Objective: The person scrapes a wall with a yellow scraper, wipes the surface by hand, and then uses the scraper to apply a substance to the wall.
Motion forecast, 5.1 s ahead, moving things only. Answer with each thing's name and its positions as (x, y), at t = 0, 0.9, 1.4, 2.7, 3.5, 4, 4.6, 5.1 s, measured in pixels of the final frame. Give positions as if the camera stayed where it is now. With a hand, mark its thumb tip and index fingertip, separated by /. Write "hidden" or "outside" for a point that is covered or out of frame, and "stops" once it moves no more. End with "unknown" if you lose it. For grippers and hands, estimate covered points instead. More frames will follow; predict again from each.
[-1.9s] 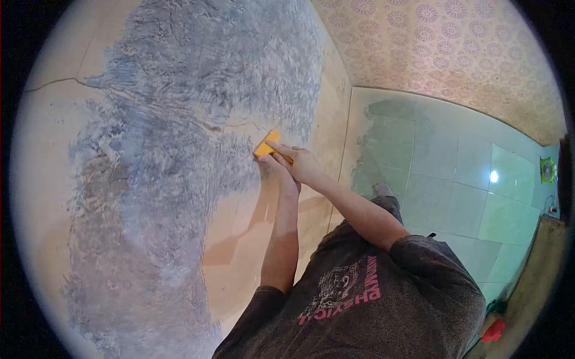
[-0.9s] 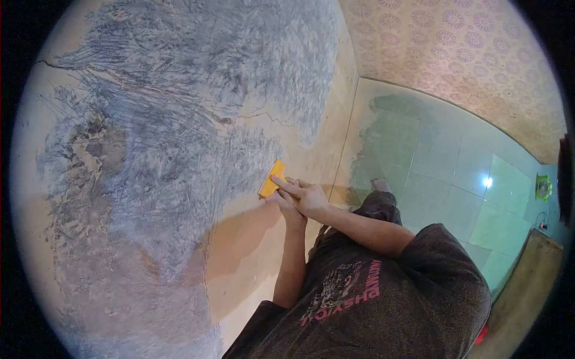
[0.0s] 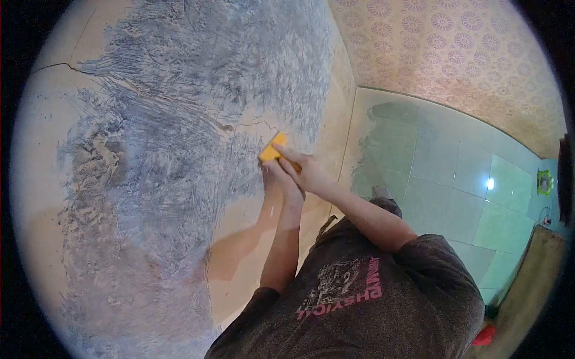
yellow scraper: (276, 150) (275, 153) (277, 131) (272, 117) (275, 166) (275, 161) (276, 156) (275, 155)
piece of brown sandpaper: hidden (290, 172) (293, 157) (289, 147) (289, 186) (290, 181) (291, 177) (290, 176)
left hand: (261, 163)/(275, 148) (263, 165)/(278, 146) (263, 138)/(279, 131) (258, 127)/(271, 119) (263, 180)/(284, 164) (263, 174)/(287, 158) (262, 172)/(285, 155) (261, 168)/(285, 151)
right hand: (284, 162)/(280, 144) (282, 163)/(275, 146) (287, 141)/(282, 121) (278, 129)/(276, 111) (283, 177)/(278, 160) (284, 171)/(279, 153) (284, 167)/(279, 149) (282, 165)/(278, 147)

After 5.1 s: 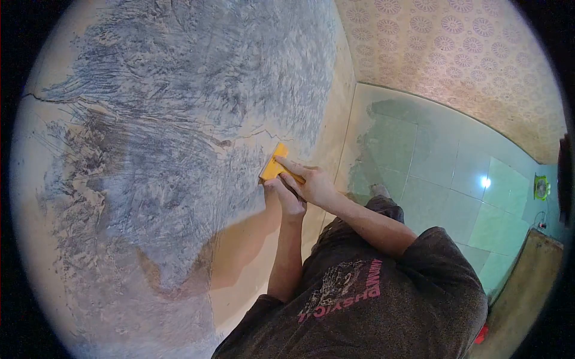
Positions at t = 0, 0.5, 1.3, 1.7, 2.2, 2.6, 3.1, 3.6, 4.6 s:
yellow scraper: (277, 166) (283, 135) (283, 191) (317, 214) (344, 237) (391, 210) (415, 183) (413, 114) (397, 82)
piece of brown sandpaper: (292, 188) (296, 161) (306, 231) (309, 256) (344, 261) (393, 240) (422, 212) (220, 186) (229, 150)
left hand: (262, 181)/(287, 160) (268, 145)/(282, 133) (276, 196)/(288, 181) (298, 244)/(305, 242) (339, 249)/(340, 241) (382, 235)/(383, 227) (417, 210)/(415, 196) (230, 185)/(200, 193) (234, 142)/(226, 152)
right hand: (285, 177)/(280, 157) (288, 146)/(287, 126) (289, 203)/(286, 184) (314, 226)/(316, 220) (338, 253)/(340, 243) (390, 229)/(387, 223) (417, 199)/(419, 202) (411, 124)/(411, 125) (401, 88)/(405, 92)

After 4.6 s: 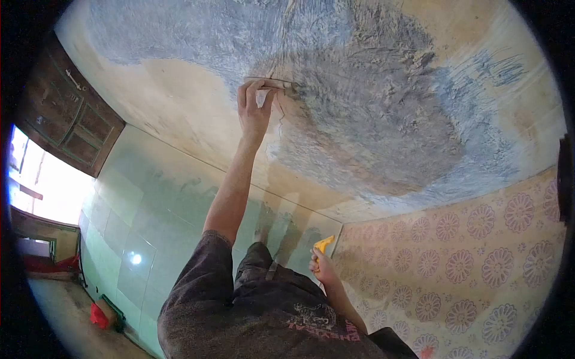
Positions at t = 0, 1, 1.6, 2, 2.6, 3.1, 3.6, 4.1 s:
yellow scraper: (322, 246) (327, 235) (322, 225) (323, 218) (319, 219) (335, 227) (341, 214) (341, 216)
piece of brown sandpaper: (268, 86) (273, 108) (287, 124) (256, 96) (283, 128) (272, 106) (319, 217) (325, 231)
left hand: (274, 90)/(265, 84) (267, 105)/(270, 108) (278, 125)/(280, 124) (257, 97)/(258, 103) (284, 123)/(282, 125) (273, 104)/(274, 113) (318, 213)/(315, 219) (325, 237)/(320, 232)
right hand: (315, 248)/(312, 251) (319, 238)/(319, 242) (315, 228)/(316, 234) (315, 223)/(314, 227) (311, 224)/(308, 228) (330, 231)/(328, 236) (332, 224)/(332, 229) (329, 234)/(337, 235)

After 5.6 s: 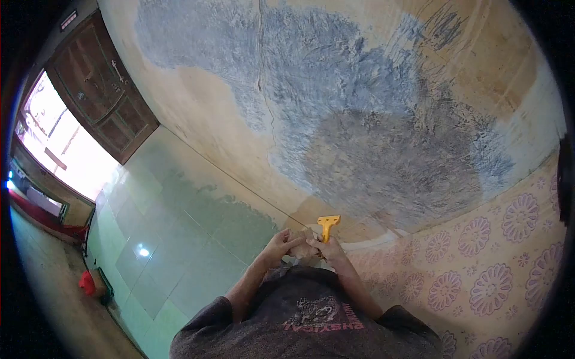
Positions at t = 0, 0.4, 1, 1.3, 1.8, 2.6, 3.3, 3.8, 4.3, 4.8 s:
yellow scraper: (327, 226) (322, 226) (321, 229) (320, 224) (318, 225) (316, 219) (318, 167) (281, 163) (251, 147) (242, 117)
piece of brown sandpaper: (303, 244) (300, 247) (302, 250) (295, 243) (296, 235) (281, 224) (304, 194) (289, 189) (258, 170) (252, 143)
left hand: (301, 238)/(299, 239) (295, 241)/(293, 239) (298, 249)/(297, 247) (292, 237)/(291, 237) (299, 227)/(296, 230) (281, 208)/(278, 219) (311, 166)/(314, 180) (280, 167)/(291, 171) (251, 147)/(263, 152) (244, 122)/(255, 124)
right hand: (309, 240)/(317, 243) (304, 241)/(315, 244) (306, 242)/(318, 246) (303, 240)/(314, 244) (299, 237)/(305, 243) (316, 226)/(316, 230) (323, 178)/(317, 177) (283, 172)/(284, 163) (250, 156)/(250, 144) (237, 125)/(237, 113)

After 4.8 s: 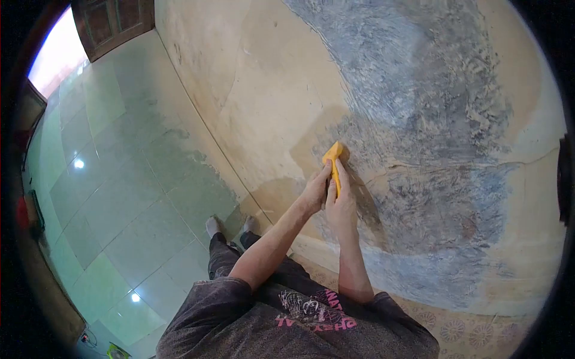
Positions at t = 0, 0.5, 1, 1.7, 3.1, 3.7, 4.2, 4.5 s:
yellow scraper: (334, 161) (302, 123) (332, 161) (324, 157) (330, 152) (329, 149) (299, 107) (310, 134)
piece of brown sandpaper: (324, 197) (321, 191) (317, 185) (308, 173) (308, 181) (311, 180) (288, 147) (292, 172)
left hand: (327, 160)/(338, 173) (297, 127)/(315, 132) (326, 158)/(328, 177) (322, 155)/(319, 167) (323, 149)/(319, 171) (322, 147)/(322, 168) (292, 112)/(294, 129) (305, 133)/(303, 153)
right hand: (334, 182)/(340, 161) (305, 142)/(310, 125) (331, 180)/(334, 166) (329, 165)/(320, 167) (335, 155)/(322, 171) (337, 151)/(326, 166) (304, 111)/(297, 126) (316, 138)/(306, 153)

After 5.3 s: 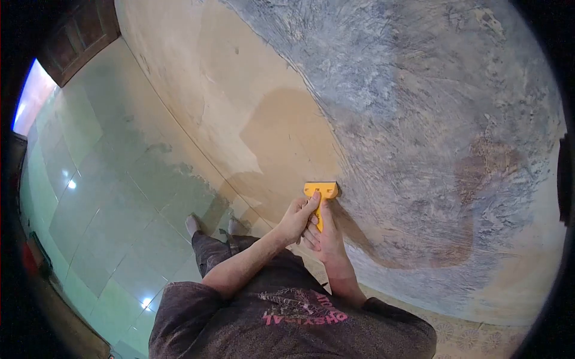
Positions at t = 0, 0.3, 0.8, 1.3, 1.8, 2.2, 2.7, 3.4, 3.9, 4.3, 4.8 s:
yellow scraper: (320, 197) (320, 194) (318, 193) (248, 117) (312, 206) (321, 196) (322, 195) (314, 181) (327, 203) (322, 194) (332, 203)
piece of brown sandpaper: hidden hidden (300, 235) (239, 175) hidden hidden hidden hidden hidden hidden hidden
left hand: (316, 192)/(315, 217) (312, 189)/(314, 214) (311, 187)/(315, 211) (238, 119)/(249, 141) (309, 201)/(308, 221) (318, 190)/(319, 211) (317, 187)/(318, 208) (308, 179)/(313, 202) (317, 190)/(321, 213) (320, 190)/(321, 209) (328, 197)/(329, 217)
right hand: (328, 200)/(318, 220) (326, 199)/(317, 220) (326, 198)/(316, 217) (252, 126)/(248, 149) (321, 212)/(306, 231) (330, 202)/(316, 222) (330, 201)/(318, 222) (321, 192)/(314, 214) (332, 206)/(323, 226) (331, 201)/(321, 220) (338, 208)/(326, 226)

